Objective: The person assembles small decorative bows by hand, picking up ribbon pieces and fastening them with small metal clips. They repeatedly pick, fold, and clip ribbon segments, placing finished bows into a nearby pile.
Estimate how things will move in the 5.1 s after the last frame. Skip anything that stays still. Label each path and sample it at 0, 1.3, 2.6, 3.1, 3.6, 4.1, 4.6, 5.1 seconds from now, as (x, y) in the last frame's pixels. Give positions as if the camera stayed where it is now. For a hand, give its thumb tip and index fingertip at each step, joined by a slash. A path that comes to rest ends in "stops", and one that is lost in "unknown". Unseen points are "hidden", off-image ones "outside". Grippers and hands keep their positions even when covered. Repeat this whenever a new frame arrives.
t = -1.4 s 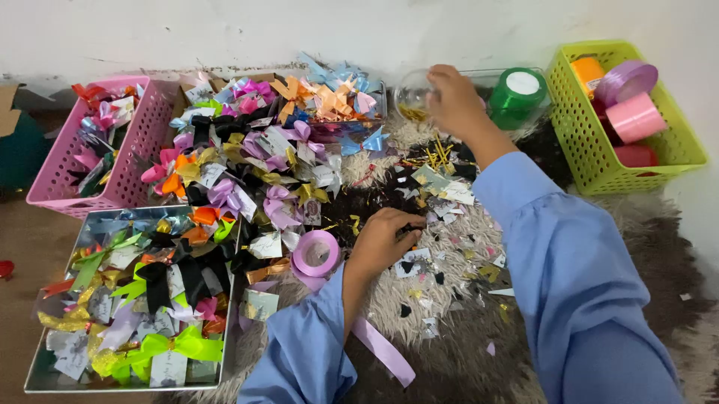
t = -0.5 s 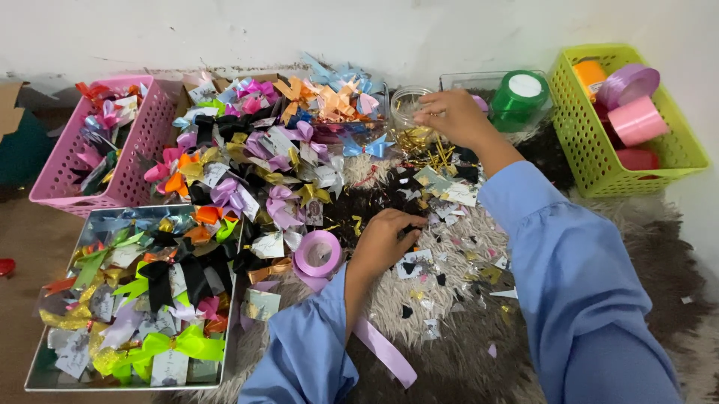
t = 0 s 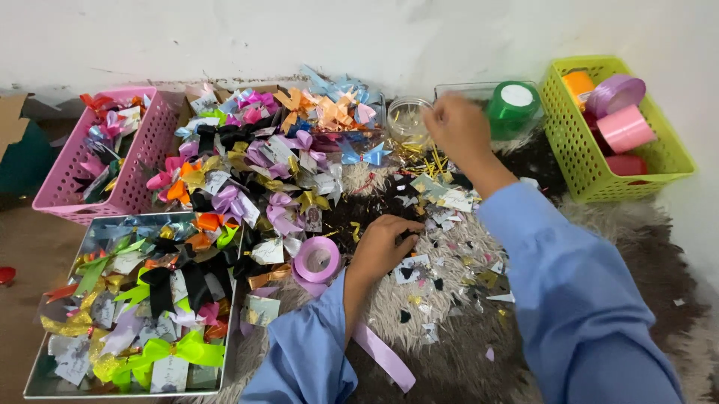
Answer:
gold twist tie: hidden (443, 163) (417, 213) (417, 207) (467, 109) hidden hidden hidden
left hand: (417, 235)/(422, 225) (411, 225)/(417, 214) (390, 208)/(392, 204) (409, 222)/(409, 216) (404, 214)/(403, 213) (402, 214)/(402, 215) (392, 205)/(396, 209) (379, 204)/(383, 205)
right hand: (418, 115)/(435, 122) (445, 137)/(450, 133) (416, 210)/(419, 202) (411, 221)/(413, 212) (456, 116)/(469, 122) (408, 92)/(406, 94) (419, 104)/(404, 101) (424, 198)/(416, 193)

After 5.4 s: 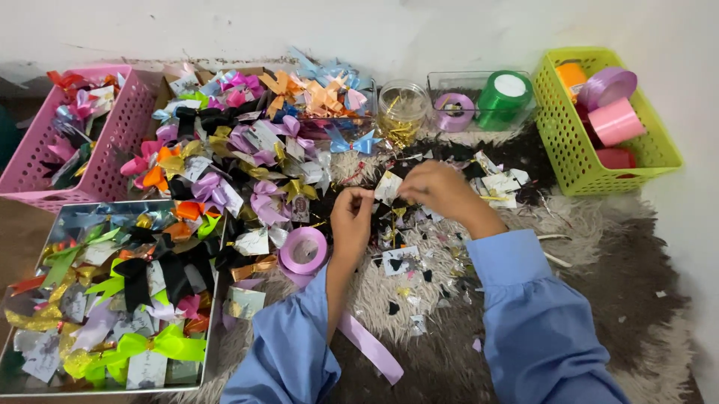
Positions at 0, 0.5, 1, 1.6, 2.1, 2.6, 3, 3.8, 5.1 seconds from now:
gold twist tie: hidden hidden (393, 188) (410, 161) (408, 78) hidden hidden hidden hidden
left hand: (370, 194)/(368, 195) (372, 196)/(371, 192) (391, 201)/(389, 200) (383, 196)/(384, 198) (390, 203)/(390, 204) (391, 205)/(390, 206) (389, 205)/(388, 204) (377, 193)/(378, 194) (343, 189)/(353, 196)
right hand: (403, 196)/(401, 194) (395, 212)/(392, 213) (390, 190)/(391, 190) (422, 150)/(422, 151) (407, 87)/(412, 73) (391, 174)/(378, 163) (410, 165)/(409, 160) (394, 181)/(391, 173) (364, 169)/(349, 164)

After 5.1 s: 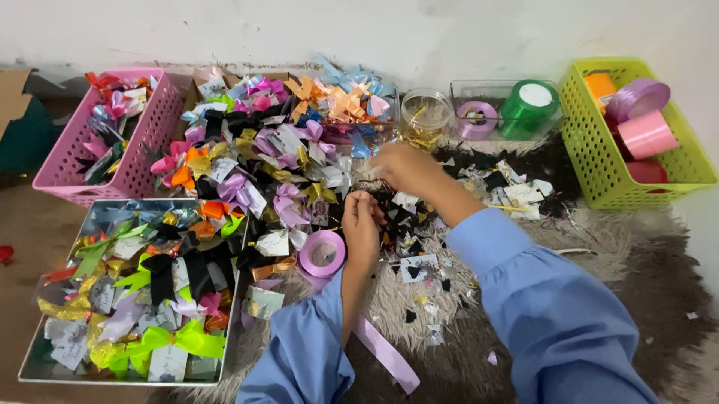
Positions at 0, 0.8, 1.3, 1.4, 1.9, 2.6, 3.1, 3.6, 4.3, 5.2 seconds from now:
white paper tag with yellow print: (406, 201) (406, 201) (406, 201) (406, 201) (415, 197) (410, 188) (394, 186) (378, 184) stops
left hand: (363, 194)/(373, 201) (365, 196)/(375, 203) (385, 201)/(384, 198) (397, 207)/(394, 198) (418, 225)/(421, 209) (412, 213)/(410, 203) (393, 209)/(388, 187) (414, 222)/(413, 216) (427, 207)/(422, 194) (427, 198)/(427, 195)
right hand: (385, 174)/(370, 170) (447, 76)/(441, 73) (465, 125)/(449, 117) (458, 160)/(445, 154) (430, 171)/(429, 169) (443, 128)/(434, 115) (410, 232)/(409, 204) (437, 180)/(436, 175) (441, 182)/(440, 179) (452, 175)/(451, 172)

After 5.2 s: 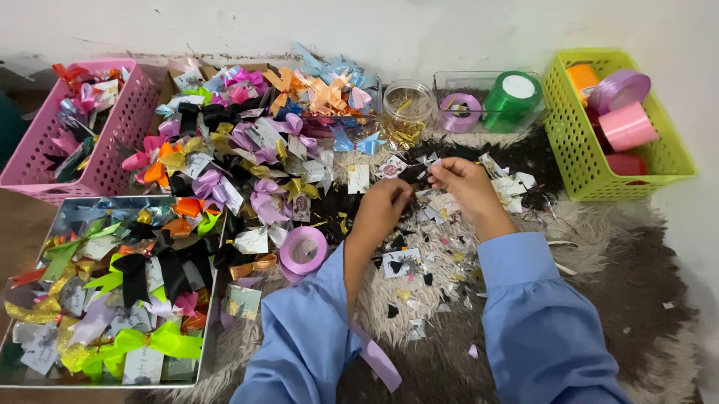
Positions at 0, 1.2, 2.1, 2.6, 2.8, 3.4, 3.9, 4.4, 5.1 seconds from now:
left hand: (409, 191)/(409, 189) (416, 189)/(413, 167) (412, 194)/(414, 192) (409, 187)/(409, 186) (417, 199)/(415, 180) (409, 194)/(411, 193) (399, 182)/(398, 184) (411, 204)/(408, 190) (407, 187)/(405, 187)
right hand: (434, 169)/(434, 166) (444, 153)/(452, 145) (448, 137)/(447, 133) (421, 195)/(422, 188) (424, 183)/(422, 182) (425, 184)/(427, 186) (432, 183)/(434, 176) (426, 179)/(424, 176) (443, 164)/(441, 160)

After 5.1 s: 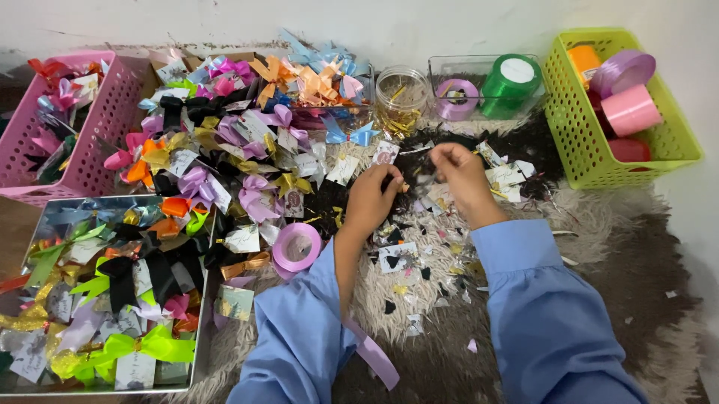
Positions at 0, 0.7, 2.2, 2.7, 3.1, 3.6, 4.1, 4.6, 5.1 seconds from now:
left hand: (400, 180)/(398, 180) (390, 173)/(393, 174) (383, 171)/(388, 151) (400, 182)/(399, 177) (386, 166)/(385, 164) (389, 165)/(389, 162) (395, 235)/(392, 224) (382, 223)/(380, 219) (387, 230)/(388, 223)
right hand: (437, 154)/(435, 151) (408, 185)/(405, 181) (468, 73)/(473, 47) (414, 180)/(412, 175) (383, 247)/(378, 223) (391, 215)/(390, 210) (402, 204)/(403, 198) (404, 207)/(401, 205) (418, 181)/(414, 173)

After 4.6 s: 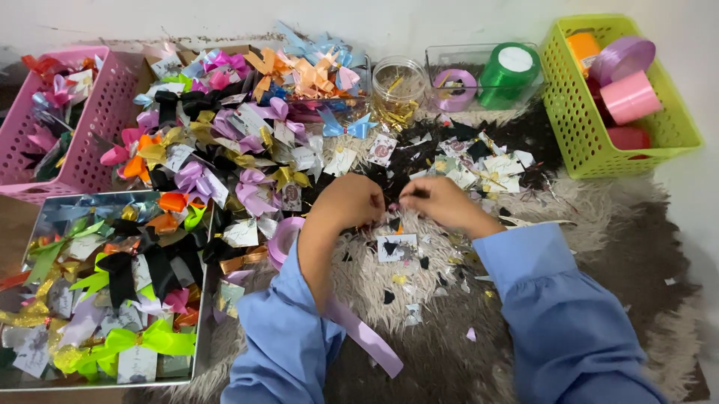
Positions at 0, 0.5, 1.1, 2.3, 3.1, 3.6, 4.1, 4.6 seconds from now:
small orange ribbon scrap: hidden hidden hidden hidden (392, 180) (385, 161) (394, 157) hidden
left hand: (382, 215)/(380, 210) (388, 221)/(388, 215) (379, 200)/(378, 198) (361, 202)/(352, 200) (381, 182)/(388, 172) (384, 160)/(386, 158) (398, 160)/(400, 155) (413, 175)/(413, 162)
right hand: (404, 199)/(400, 197) (418, 172)/(413, 164) (390, 213)/(391, 210) (410, 175)/(406, 175) (418, 177)/(435, 182) (413, 196)/(412, 193) (421, 164)/(419, 158) (415, 165)/(416, 159)

